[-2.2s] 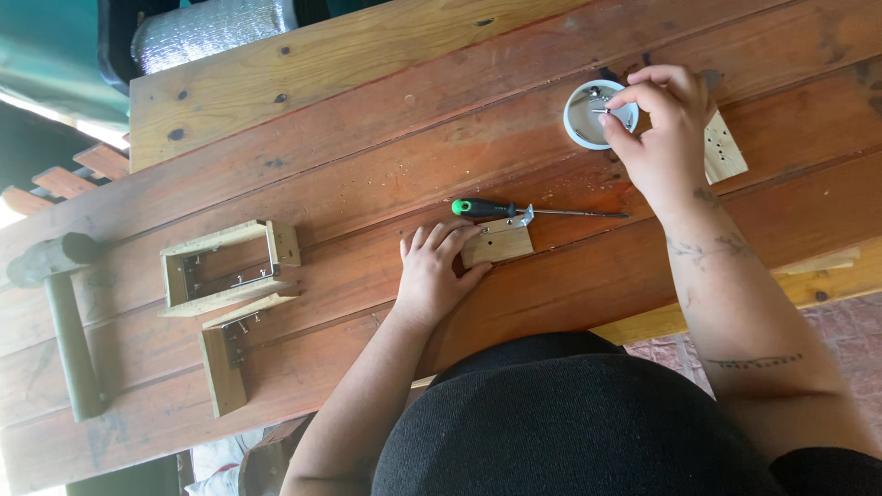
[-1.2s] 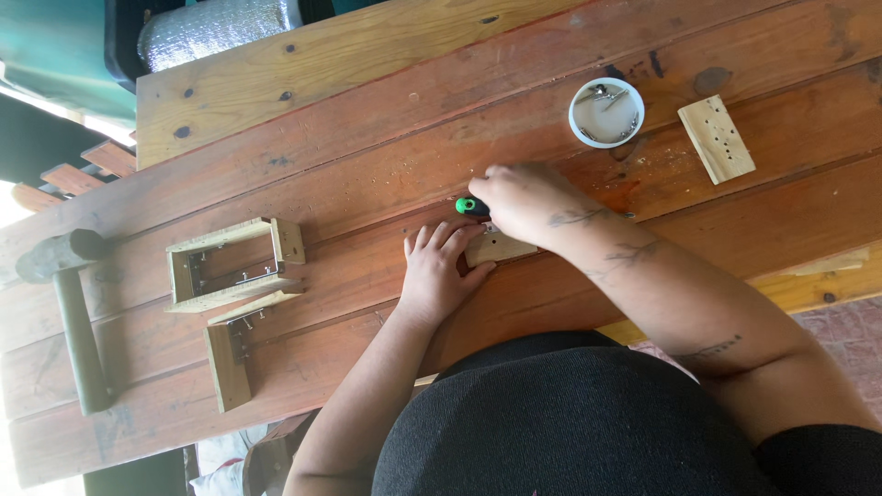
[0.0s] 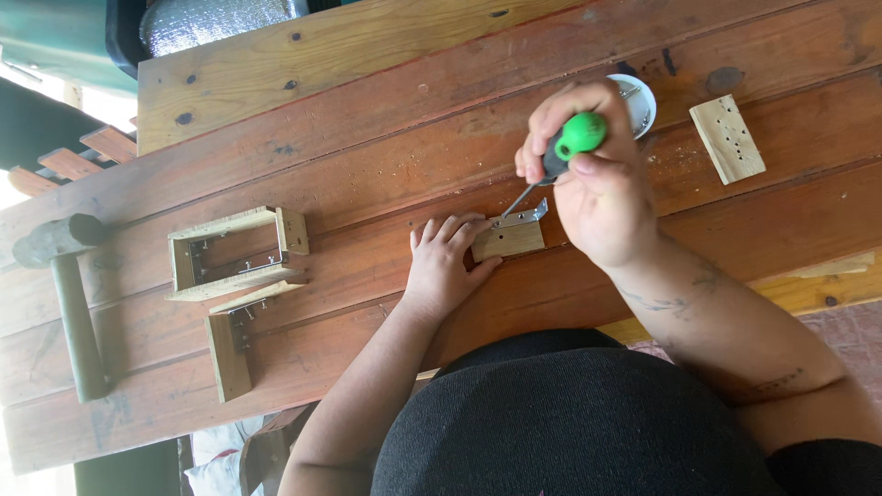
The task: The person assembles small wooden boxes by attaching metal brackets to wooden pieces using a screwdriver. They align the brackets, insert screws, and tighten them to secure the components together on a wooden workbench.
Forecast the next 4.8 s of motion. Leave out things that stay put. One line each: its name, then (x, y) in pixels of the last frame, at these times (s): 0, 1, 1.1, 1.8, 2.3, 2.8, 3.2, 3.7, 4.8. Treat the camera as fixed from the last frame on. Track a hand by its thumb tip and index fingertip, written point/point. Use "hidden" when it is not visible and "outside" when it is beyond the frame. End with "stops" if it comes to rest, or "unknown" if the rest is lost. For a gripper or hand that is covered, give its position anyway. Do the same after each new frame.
green and black screwdriver: (547, 171) (533, 157) (534, 164) (513, 171) (522, 176) (515, 188) (490, 211) (525, 175) (545, 137)
left hand: (498, 258)/(490, 222) (494, 265)/(487, 227) (494, 265)/(487, 226) (498, 259)/(489, 223) (493, 266)/(488, 224) (493, 265)/(489, 224) (495, 264)/(474, 240) (493, 265)/(486, 226) (497, 262)/(487, 225)
right hand: (571, 161)/(552, 136) (553, 104)/(513, 156) (550, 126)/(518, 180) (478, 167)/(513, 149) (563, 144)/(507, 119) (535, 153)/(476, 162) (467, 239)/(465, 205) (504, 182)/(517, 150) (532, 148)/(532, 118)

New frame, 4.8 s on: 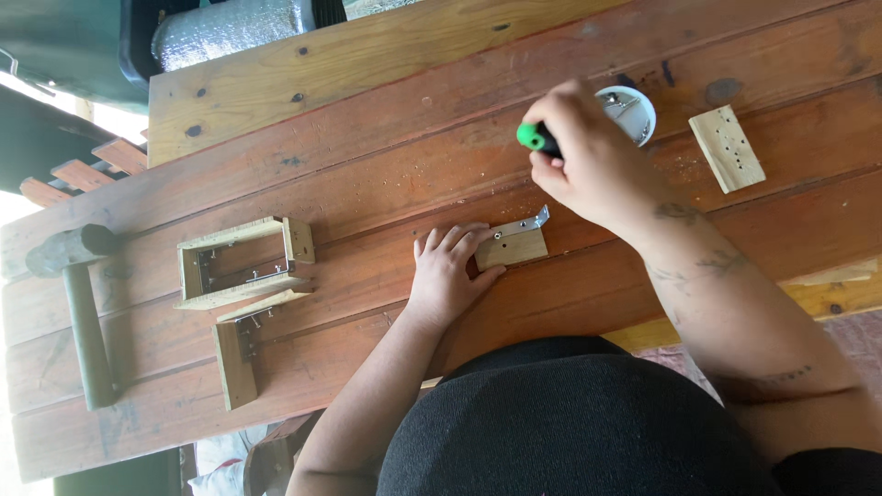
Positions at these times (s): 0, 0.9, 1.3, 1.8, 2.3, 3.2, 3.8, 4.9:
green and black screwdriver: (549, 145) (601, 208) stops
metal L-bracket: (524, 225) (524, 225) (524, 225) (524, 225) (524, 225) (469, 163) (396, 175) (408, 178)
small wooden board with holes: (511, 245) (511, 245) (511, 245) (511, 245) (511, 245) (511, 245) (511, 245) (581, 251)
small metal screw: (498, 234) (498, 234) (514, 218) (540, 193) hidden hidden hidden hidden
right hand: (536, 155)/(536, 127) (505, 244)/(501, 227) (502, 236)/(500, 228) (550, 190)/(544, 186) (609, 139)/(617, 130) (500, 172)/(499, 161) (429, 165)/(429, 166) (578, 282)/(594, 250)

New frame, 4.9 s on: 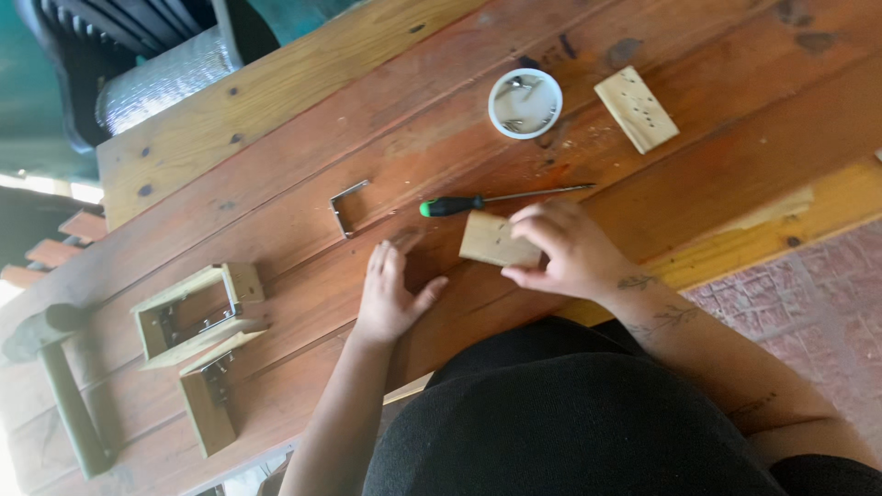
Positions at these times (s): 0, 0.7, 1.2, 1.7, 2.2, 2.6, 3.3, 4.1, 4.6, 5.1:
small wooden board with holes: (500, 241) (688, 171) (628, 108) stops
L-shaped wooden corner assembly: (207, 383) (207, 383) (207, 383) (207, 383) (207, 383) (207, 383) (207, 383) (215, 376) (292, 338) (392, 285)
left hand: (446, 276)/(420, 241) (501, 254)/(500, 238) (499, 250)/(499, 240) (499, 249)/(499, 241) (500, 255)/(501, 250) (442, 331)/(446, 317) (218, 463)/(215, 450) (210, 447)/(181, 432) (251, 400)/(234, 379) (339, 311)/(339, 291)
right hand: (509, 270)/(515, 238) (674, 195)/(727, 174) (615, 140)/(656, 103) (610, 136)/(650, 100) (574, 201)/(574, 199) (472, 308)/(472, 306) (265, 352)/(234, 334) (262, 348)/(260, 344) (353, 307)/(349, 307) (453, 258)/(446, 245)

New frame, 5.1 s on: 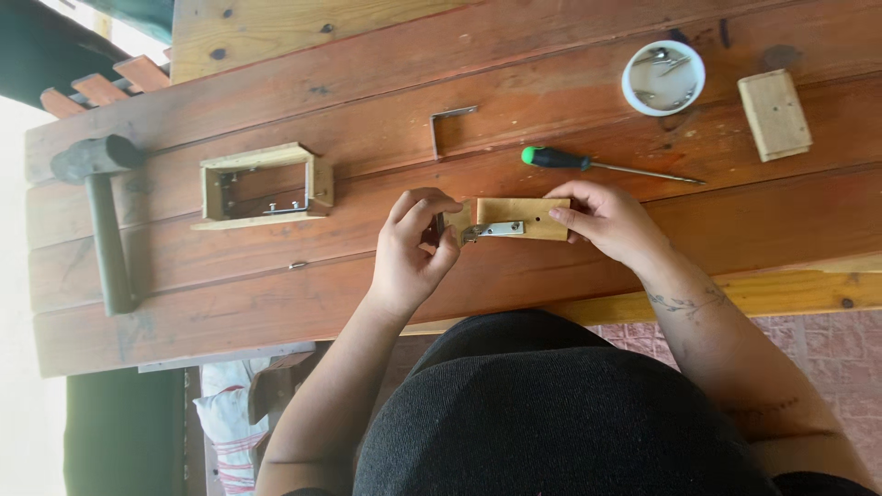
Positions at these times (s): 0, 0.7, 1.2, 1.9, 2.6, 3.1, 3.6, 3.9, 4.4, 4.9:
L-shaped wooden corner assembly: (493, 219) (519, 205) (517, 206) (523, 201) (519, 206) (514, 205) (514, 202) (512, 200) (523, 204) (528, 202)
small metal screw: (296, 265) (296, 265) (296, 265) (295, 265) (486, 181) (716, 79) hidden hidden hidden hidden
left hand: (449, 226)/(458, 205) (514, 186)/(518, 154) (423, 235)/(427, 213) (297, 271)/(297, 268) (480, 219)/(486, 216) (655, 87)/(672, 71) (685, 60)/(702, 38) (593, 71)/(617, 64) (521, 256)/(486, 192) (523, 232)/(501, 191)
right hand: (554, 213)/(547, 198) (536, 227)/(535, 211) (535, 225)/(537, 217) (536, 215)/(536, 215) (546, 224)/(539, 218) (545, 236)/(536, 216) (550, 241)/(539, 218) (555, 225)/(542, 216) (573, 222)/(552, 217) (572, 217)/(555, 216)

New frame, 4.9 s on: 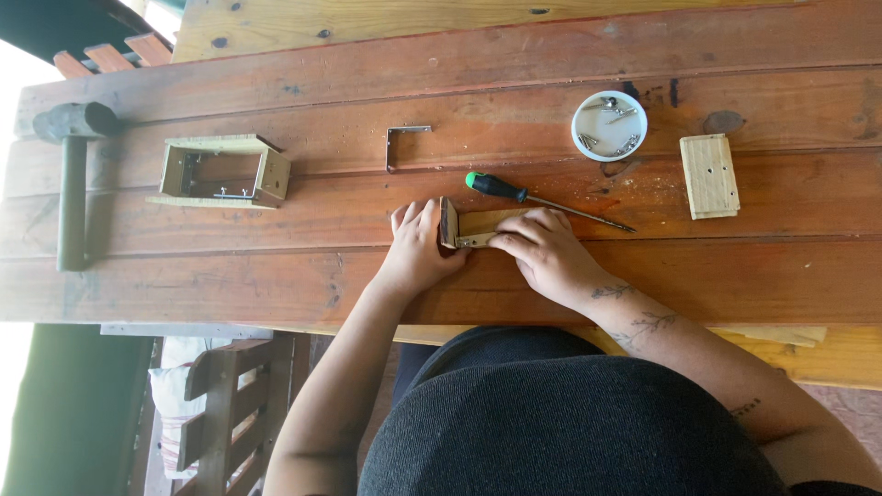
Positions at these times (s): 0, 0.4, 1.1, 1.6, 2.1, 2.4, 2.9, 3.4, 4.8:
green and black screwdriver: (533, 198) (533, 198) (525, 178) (567, 144) (545, 147) (542, 156) (542, 168) (546, 170) (534, 179)
L-shaped wooden corner assembly: (473, 227) (475, 228) (481, 229) (494, 211) (501, 219) (502, 219) (502, 219) (500, 221) (494, 218)
left hand: (467, 257)/(450, 213) (466, 256)/(446, 215) (469, 254)/(448, 216) (483, 244)/(464, 197) (495, 249)/(467, 206) (493, 250)/(469, 199) (493, 250)/(472, 198) (493, 251)/(470, 203) (493, 248)/(469, 208)
right hand: (511, 248)/(494, 245) (508, 237)/(497, 221) (517, 186)/(526, 173) (558, 151)/(568, 140) (550, 149)/(539, 126) (547, 160)/(536, 136) (547, 173)/(540, 141) (538, 176)/(543, 145) (555, 118)/(501, 170)

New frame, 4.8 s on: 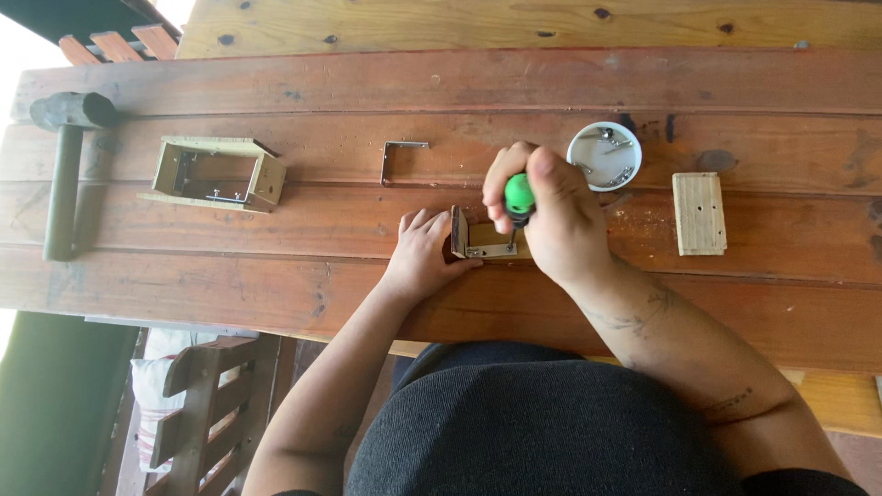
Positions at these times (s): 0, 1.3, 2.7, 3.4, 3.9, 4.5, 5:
green and black screwdriver: (518, 214) (541, 174) (492, 212) (521, 201) (565, 191) (598, 217) (581, 257)
right hand: (541, 158)/(487, 201) (586, 156)/(510, 184) (519, 199)/(458, 182) (573, 171)/(506, 135) (664, 160)/(629, 123) (630, 242)/(659, 241) (562, 269)/(570, 248)

